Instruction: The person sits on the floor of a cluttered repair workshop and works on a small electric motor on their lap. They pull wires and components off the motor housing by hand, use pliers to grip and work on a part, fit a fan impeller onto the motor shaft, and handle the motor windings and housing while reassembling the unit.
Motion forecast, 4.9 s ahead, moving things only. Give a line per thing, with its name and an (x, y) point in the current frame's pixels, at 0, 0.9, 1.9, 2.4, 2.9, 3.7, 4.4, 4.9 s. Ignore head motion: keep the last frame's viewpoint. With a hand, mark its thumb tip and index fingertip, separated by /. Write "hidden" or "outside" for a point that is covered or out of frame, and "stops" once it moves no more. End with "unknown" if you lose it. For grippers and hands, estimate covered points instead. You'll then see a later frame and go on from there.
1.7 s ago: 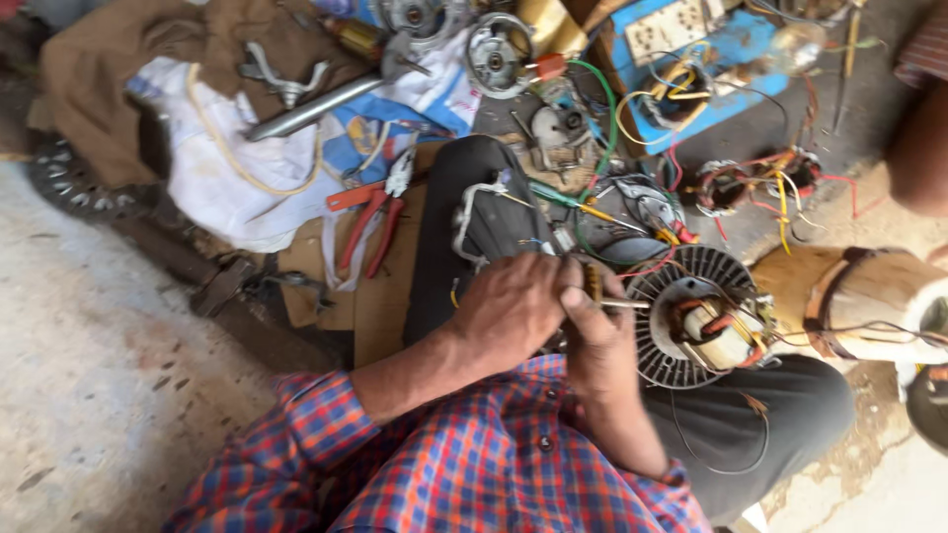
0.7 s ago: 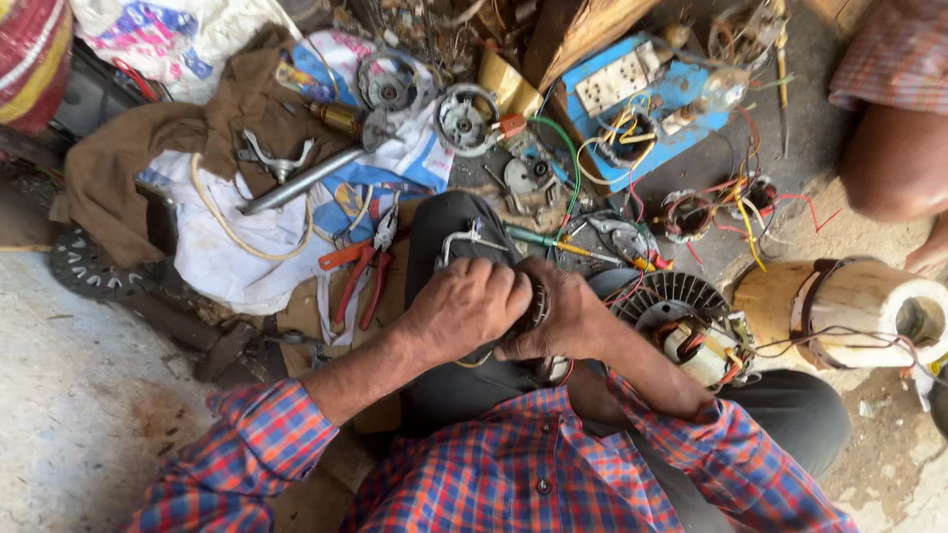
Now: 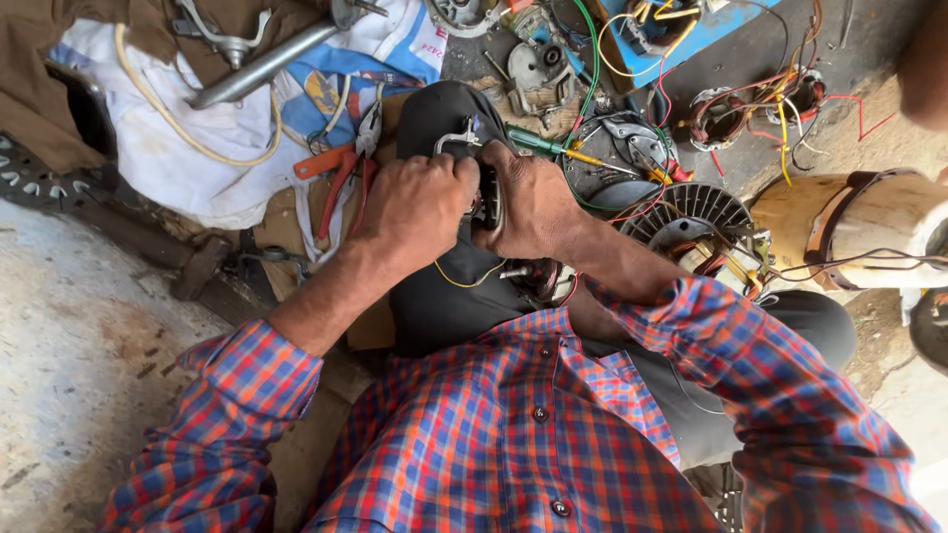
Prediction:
motor rotor with tan disc: (486, 195) (336, 164) (426, 177) (442, 172) (464, 176) (489, 259) (536, 250) (540, 248)
red-handled pliers: (354, 170) (354, 170) (562, 212) (543, 264) (506, 297) (520, 363) (544, 358) (546, 343)
left hand: (451, 190)/(453, 183) (345, 185)/(328, 157) (470, 210)/(434, 153) (433, 198)/(399, 154) (468, 185)/(433, 137) (469, 305)/(503, 263) (529, 265)/(526, 219) (541, 286)/(545, 241)
right hand: (480, 229)/(484, 154) (562, 290)/(575, 251) (557, 300)/(553, 269) (557, 350)/(519, 293) (535, 372)/(504, 349) (520, 434)/(536, 423) (533, 436)/(553, 446) (524, 417)/(543, 429)

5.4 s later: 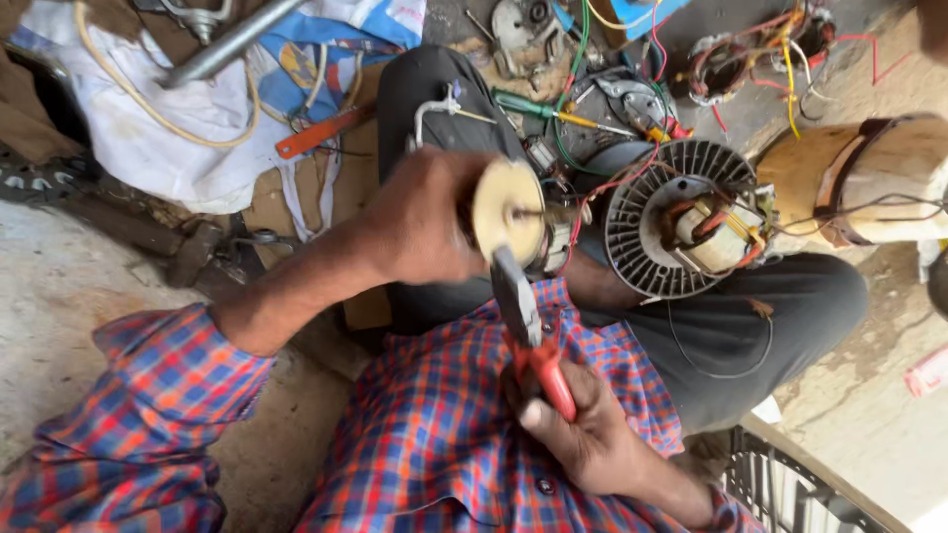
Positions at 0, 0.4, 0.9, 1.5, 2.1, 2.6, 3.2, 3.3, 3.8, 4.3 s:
motor rotor with tan disc: (504, 212) (446, 147) (286, 145) (311, 193) stops
red-handled pliers: (530, 338) (555, 303) (392, 286) (408, 302) stops
white plastic fan impeller: hidden hidden hidden hidden outside (504, 57) (499, 210) (496, 211) (499, 242) (528, 256)
left hand: (514, 250)/(515, 199) (470, 163)/(448, 125) (287, 169)/(255, 143) (506, 37)/(511, 8) outside (524, 41)/(497, 7) (472, 249)/(520, 153) (465, 250)/(508, 171) (496, 277)/(518, 205) (518, 296)/(551, 212)
right hand: (523, 414)/(543, 416) (556, 386)/(544, 351) (435, 326)/(426, 298) (514, 332)/(525, 290) (574, 323)/(590, 302) (560, 312)/(584, 272) (512, 302)/(571, 212) (505, 298)/(563, 203) (509, 272)/(554, 202) (510, 289)/(548, 207)

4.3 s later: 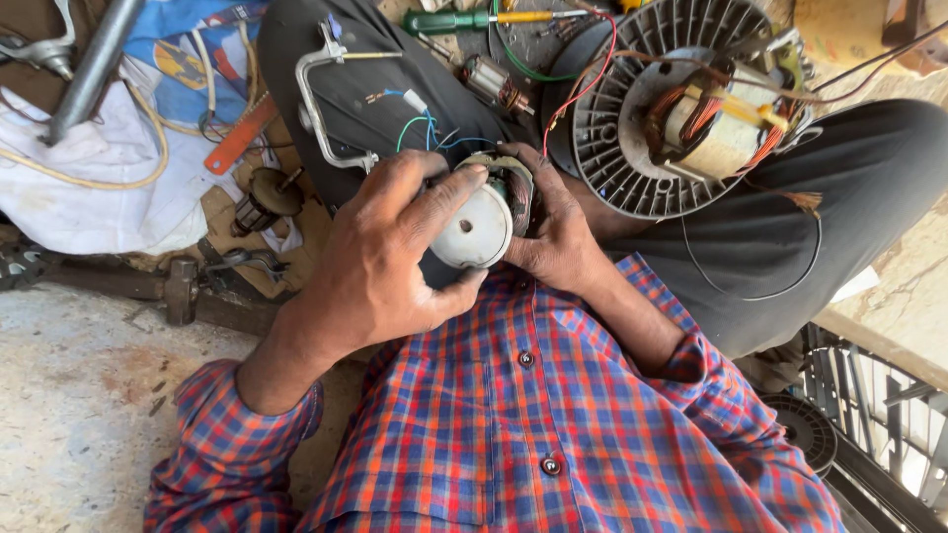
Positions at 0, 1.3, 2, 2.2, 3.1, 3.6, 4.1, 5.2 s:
white plastic fan impeller: (470, 227) (482, 209) (506, 193) (508, 190) (450, 195) (466, 193) (394, 203) (482, 239)
small electric motor with coloured wires: (505, 192) (499, 197) (521, 180) (523, 176) (502, 169) (509, 170) (472, 174) (526, 197)
left hand: (477, 272)/(477, 169) (474, 244)/(483, 164) (509, 243)/(511, 160) (511, 238)/(505, 161) (444, 240)/(443, 148) (475, 273)/(452, 133) (453, 242)/(418, 126) (521, 289)/(494, 140)
right hand: (481, 255)/(505, 145) (464, 253)/(497, 152) (494, 249)/(519, 149) (506, 246)/(522, 150) (464, 212)/(514, 120) (473, 237)/(522, 122) (505, 260)/(579, 133) (505, 213)/(522, 150)

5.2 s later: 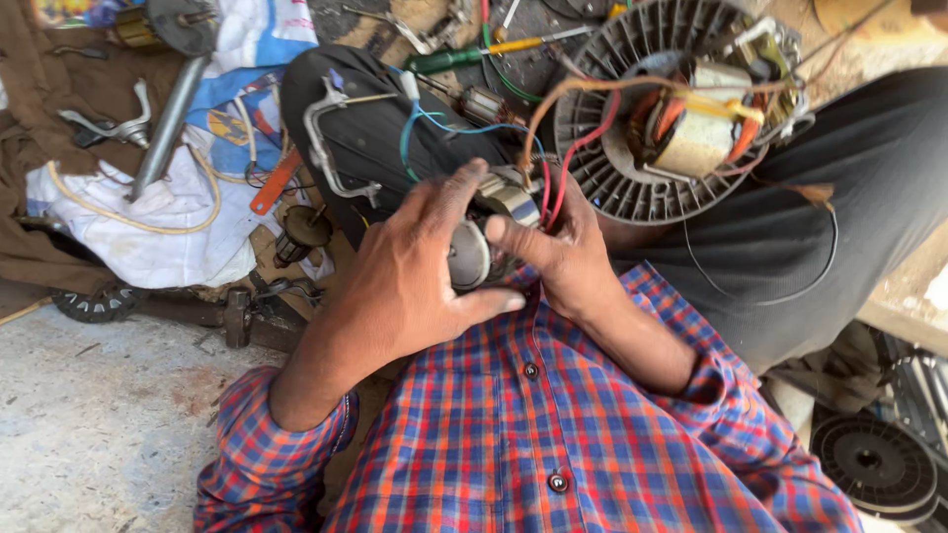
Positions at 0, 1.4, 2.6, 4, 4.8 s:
white plastic fan impeller: (467, 255) (335, 237) (455, 225) (478, 234) (480, 228)
small electric motor with coloured wires: (507, 212) (532, 172) (517, 190) (528, 188) (533, 178)
left hand: (510, 301)/(469, 161) (399, 279)/(316, 171) (465, 274)/(428, 185) (447, 247)/(502, 199) (471, 250)/(492, 179)
right hand: (490, 228)/(509, 168) (512, 200)/(557, 131) (503, 208)/(528, 152) (517, 201)/(545, 147) (517, 200)/(553, 143)

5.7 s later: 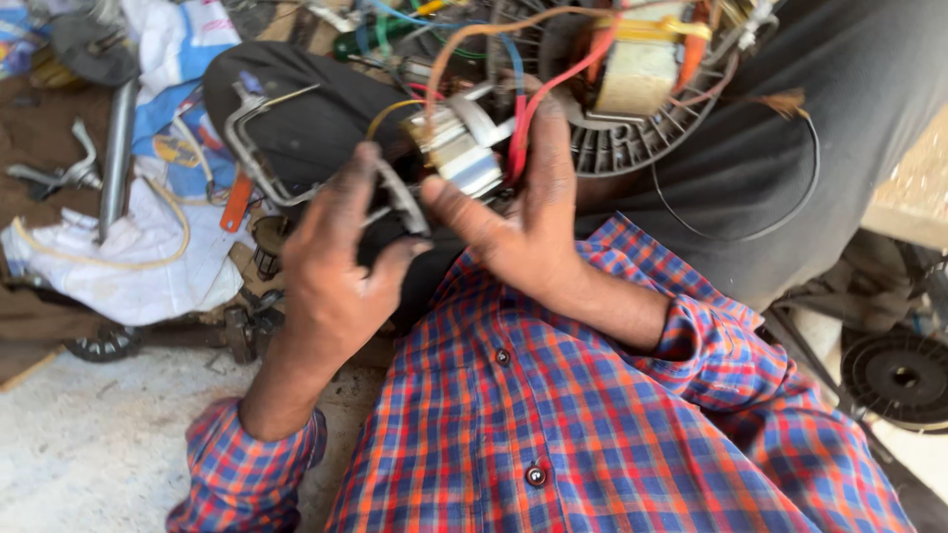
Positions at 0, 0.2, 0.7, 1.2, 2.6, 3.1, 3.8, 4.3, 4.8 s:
white plastic fan impeller: (400, 198) (385, 201) (382, 218) (407, 199) (433, 232) (499, 204) (493, 150) (481, 159) (477, 158)
small electric motor with coloured wires: (462, 150) (451, 155) (458, 161) (472, 148) (458, 175) (508, 211) (502, 167) (490, 176) (488, 176)
left hand: (420, 239)/(366, 150) (420, 245)/(351, 145) (407, 238)/(352, 183) (440, 248)/(382, 163) (472, 306)/(373, 165) (466, 295)/(391, 164) (267, 273)/(262, 246) (245, 257)/(215, 233) (271, 251)/(248, 251)
right hand: (435, 189)/(492, 99) (424, 204)/(501, 92) (425, 228)/(509, 92) (444, 213)/(529, 90) (486, 161)/(443, 154) (522, 153)/(486, 136) (514, 115)/(489, 121) (505, 124)/(475, 134) (501, 122)/(475, 129)

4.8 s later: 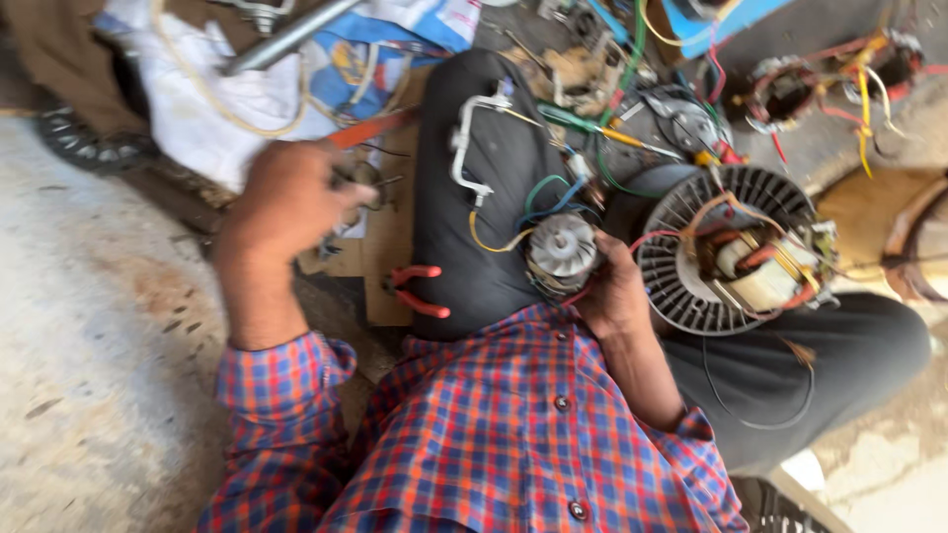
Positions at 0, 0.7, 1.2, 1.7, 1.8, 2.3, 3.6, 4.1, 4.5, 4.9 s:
white plastic fan impeller: (563, 244) (569, 241) (543, 244) (527, 246) (526, 247) (524, 248) (508, 254) stops
small electric motor with coloured wires: (561, 262) (568, 260) (548, 256) (542, 255) (541, 256) (539, 256) (526, 260) stops
left hand: (378, 196)/(351, 180) (517, 233)/(476, 235) (491, 231)/(455, 236) (488, 228)/(450, 238) (485, 228)/(451, 237) (479, 227)/(447, 235) (462, 234)/(431, 238) (461, 234)/(437, 237) (470, 239)/(441, 240) (584, 175)/(590, 156)
right hand: (603, 235)/(575, 225) (607, 230)/(581, 224) (586, 235)/(562, 230) (574, 240)/(550, 230) (572, 241)/(550, 233) (568, 241)/(547, 234) (554, 247)/(536, 245) stops

